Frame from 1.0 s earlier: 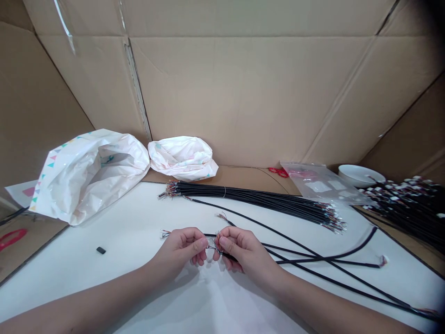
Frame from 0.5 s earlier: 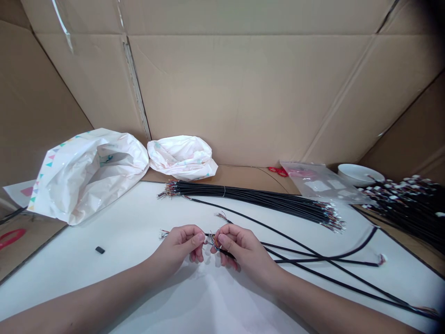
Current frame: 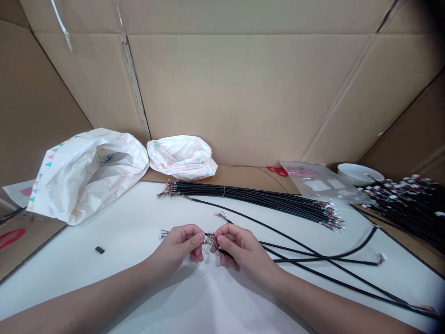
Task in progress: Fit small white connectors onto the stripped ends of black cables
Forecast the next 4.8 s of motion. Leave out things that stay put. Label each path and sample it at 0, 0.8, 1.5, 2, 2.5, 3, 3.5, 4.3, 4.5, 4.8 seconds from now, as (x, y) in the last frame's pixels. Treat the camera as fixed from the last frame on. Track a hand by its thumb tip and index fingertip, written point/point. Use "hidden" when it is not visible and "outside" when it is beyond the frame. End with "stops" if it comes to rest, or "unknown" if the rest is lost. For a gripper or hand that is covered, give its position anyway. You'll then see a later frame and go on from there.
thick black cable: (298, 260) (297, 260) (297, 260) (297, 260) (297, 260) (301, 270) stops
left hand: (207, 233)/(203, 247) (207, 236)/(202, 250) (210, 241)/(204, 253) (209, 241)/(203, 253) (208, 244)/(201, 254) (205, 289)/(204, 291) (205, 297)/(202, 299) stops
right hand: (215, 233)/(216, 243) (214, 240)/(214, 246) (216, 251)/(210, 259) (217, 251)/(209, 260) (217, 251)/(210, 260) (227, 242)/(217, 243) (224, 248)/(211, 242) (234, 222)/(231, 220) (234, 222)/(233, 223) (234, 223)/(233, 225)

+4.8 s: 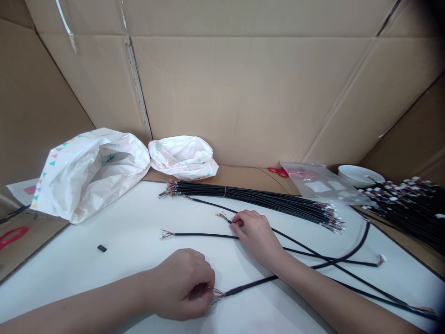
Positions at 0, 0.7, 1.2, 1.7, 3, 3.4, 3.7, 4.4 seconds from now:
thick black cable: (303, 269) (305, 270) (305, 269) (327, 279) (304, 276) (269, 247) (270, 206) (257, 216)
thin black cable with white connector: (278, 248) (278, 248) (275, 247) (290, 234) (277, 257) (285, 252) (292, 211) (285, 228)
thin black cable with white connector: (314, 272) (314, 272) (314, 272) (314, 272) (326, 284) (321, 271) (325, 232) (305, 239)
thin black cable with stripped ends: (299, 243) (299, 243) (299, 243) (299, 243) (299, 243) (290, 239) (286, 229) (279, 225)
left hand: (206, 297)/(204, 298) (206, 298)/(204, 299) (206, 299)/(207, 299) (175, 216)/(167, 203) (182, 206)/(183, 207) (170, 200)/(180, 205) (166, 197)/(176, 202) (178, 210)/(183, 204)
right hand: (235, 223)/(234, 225) (223, 239)/(221, 237) (225, 234)/(223, 238) (244, 216)/(241, 223) (294, 285)/(263, 244) (298, 258)/(272, 252) (316, 224)/(280, 210) (291, 230)/(257, 213)

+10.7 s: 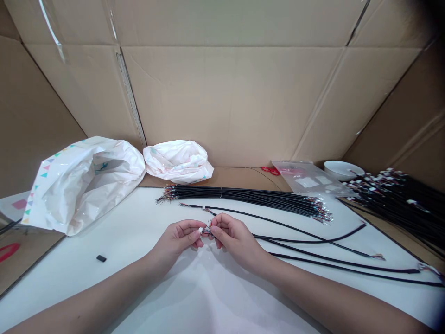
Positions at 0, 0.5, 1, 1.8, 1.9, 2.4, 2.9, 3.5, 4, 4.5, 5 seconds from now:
left hand: (202, 231)/(205, 228) (202, 231)/(206, 227) (202, 231)/(206, 228) (202, 231)/(206, 228) (202, 231)/(206, 228) (202, 231)/(205, 228) (202, 233)/(205, 229) (201, 233)/(205, 230) (202, 232)/(206, 228) (202, 232)/(206, 229) (196, 222)/(199, 220)
right hand: (210, 227)/(211, 231) (210, 228)/(211, 231) (210, 228)/(211, 231) (210, 227)/(212, 231) (210, 227)/(212, 231) (210, 227)/(212, 230) (211, 228)/(211, 230) (211, 228)/(211, 231) (211, 227)/(211, 230) (211, 227)/(211, 229) (226, 240)/(218, 220)

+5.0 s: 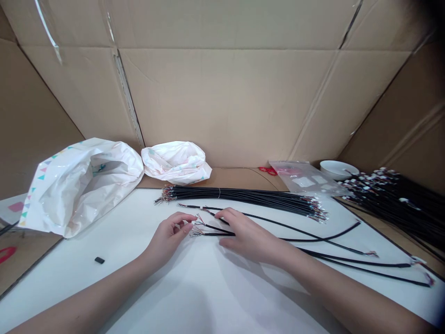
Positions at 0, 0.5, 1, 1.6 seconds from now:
thick black cable: (286, 240) (286, 242) (288, 243) (292, 153)
thin black cable with white connector: (302, 254) (300, 251) (298, 248) (274, 158)
thin black cable with white connector: (300, 250) (298, 248) (298, 246) (296, 153)
thin black cable with stripped ends: (278, 224) (277, 225) (274, 238) (274, 147)
left hand: (194, 223)/(197, 221) (184, 224)/(192, 216) (176, 224)/(186, 213) (190, 220)/(192, 211)
right hand: (224, 240)/(216, 220) (257, 240)/(250, 222) (260, 231)/(250, 229) (256, 157)/(249, 156)

